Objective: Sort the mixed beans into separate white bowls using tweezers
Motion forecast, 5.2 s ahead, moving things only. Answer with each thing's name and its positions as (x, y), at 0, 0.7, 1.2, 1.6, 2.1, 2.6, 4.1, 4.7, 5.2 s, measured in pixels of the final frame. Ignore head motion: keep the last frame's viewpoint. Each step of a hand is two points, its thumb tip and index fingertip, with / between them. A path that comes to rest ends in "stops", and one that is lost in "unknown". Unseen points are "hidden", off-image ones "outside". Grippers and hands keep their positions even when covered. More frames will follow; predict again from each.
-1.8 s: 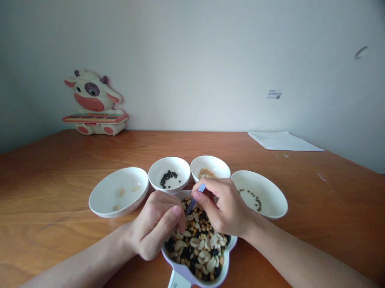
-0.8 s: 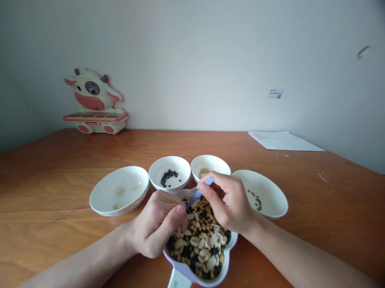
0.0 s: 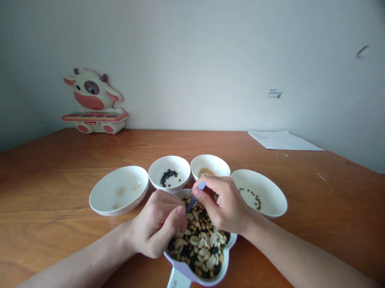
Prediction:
light purple tweezers: (195, 198) (196, 199) (196, 198) (200, 197) (196, 196) (199, 194) (201, 196) (206, 193) (200, 196)
left hand: (185, 211)/(184, 238) (192, 216)/(184, 239) (190, 216)/(185, 240) (189, 218)/(185, 240) (189, 216)/(185, 240) (189, 215)/(183, 240) (192, 217)/(182, 239) (188, 205)/(191, 208) (191, 212)/(192, 219)
right hand: (196, 193)/(196, 200) (196, 195)/(195, 202) (197, 194)/(196, 201) (202, 191)/(202, 199) (197, 191)/(197, 199) (200, 189)/(199, 197) (203, 191)/(202, 200) (209, 188)/(205, 196) (199, 194)/(199, 202)

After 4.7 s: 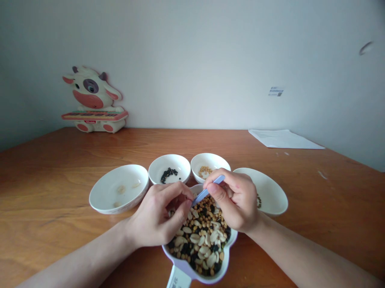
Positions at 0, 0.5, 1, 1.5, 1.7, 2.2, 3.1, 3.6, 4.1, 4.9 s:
light purple tweezers: (207, 190) (200, 193) (200, 195) (203, 198) (203, 206) (204, 211) (206, 210) (204, 211) (202, 212) (204, 191)
left hand: (189, 203)/(192, 206) (192, 209)/(192, 217) (185, 218)/(179, 236) stops
right hand: (209, 185)/(206, 193) (200, 192)/(199, 200) (200, 192)/(202, 199) (204, 191)/(206, 201) (203, 198)/(206, 207) (203, 205)/(206, 212) (204, 204)/(208, 213) (203, 206)/(205, 215) (201, 208)/(203, 215) (205, 185)/(204, 195)

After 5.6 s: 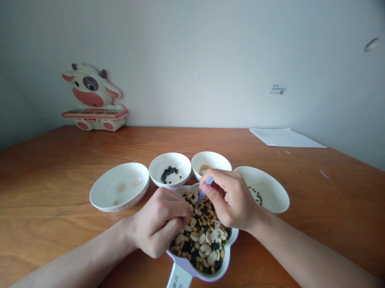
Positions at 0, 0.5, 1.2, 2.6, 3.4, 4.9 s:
light purple tweezers: (203, 191) (204, 192) (200, 194) (206, 190) (218, 168) (205, 181)
right hand: (204, 187)/(205, 195) (203, 187)/(204, 195) (201, 189)/(202, 198) (206, 186)/(208, 194) (220, 163)/(219, 171) (205, 175)/(206, 184)

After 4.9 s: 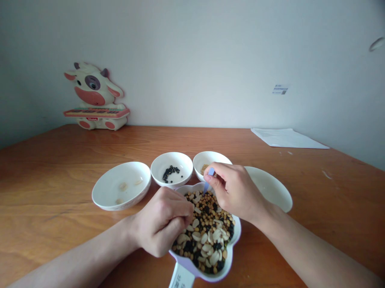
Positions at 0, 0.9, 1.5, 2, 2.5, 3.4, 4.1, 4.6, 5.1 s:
light purple tweezers: (208, 181) (229, 154) (205, 195) (208, 193) (207, 193) (231, 154) (208, 195) (205, 198) (206, 198)
right hand: (208, 175)/(209, 184) (229, 151)/(228, 155) (203, 194)/(210, 203) (208, 192)/(214, 203) (208, 190)/(218, 204) (229, 155)/(226, 161) (208, 193)/(213, 205) (206, 197)/(207, 208) (206, 198)/(210, 208)

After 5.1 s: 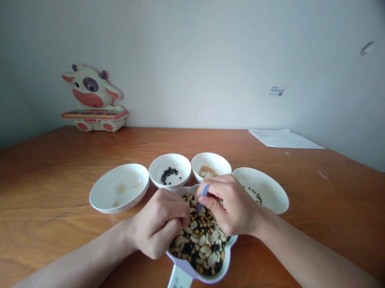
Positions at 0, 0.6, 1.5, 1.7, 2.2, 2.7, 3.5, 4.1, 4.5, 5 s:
light purple tweezers: (202, 199) (202, 199) (202, 201) (202, 201) (203, 198) (201, 199) (202, 197) (201, 197) (207, 192) (252, 157)
right hand: (202, 199)/(206, 209) (202, 197)/(207, 210) (202, 201)/(208, 211) (202, 200)/(208, 211) (203, 197)/(208, 210) (201, 199)/(205, 209) (202, 195)/(206, 208) (202, 196)/(206, 209) (209, 187)/(211, 200) (251, 154)/(254, 163)

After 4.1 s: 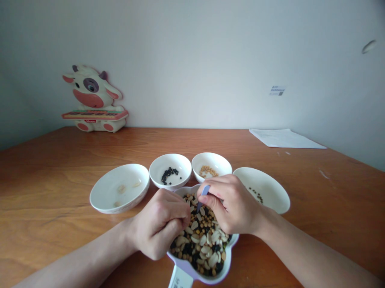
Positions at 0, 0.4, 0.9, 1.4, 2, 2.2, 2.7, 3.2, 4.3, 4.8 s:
light purple tweezers: (202, 198) (208, 192) (253, 157) (211, 210) (208, 200) (211, 197) (206, 200) (206, 200) (250, 158) (212, 195)
right hand: (203, 196)/(207, 209) (210, 187)/(211, 200) (252, 154)/(255, 163) (210, 205)/(216, 220) (207, 197)/(210, 210) (210, 195)/(215, 208) (207, 199)/(213, 209) (207, 197)/(213, 210) (249, 155)/(250, 166) (212, 193)/(212, 205)

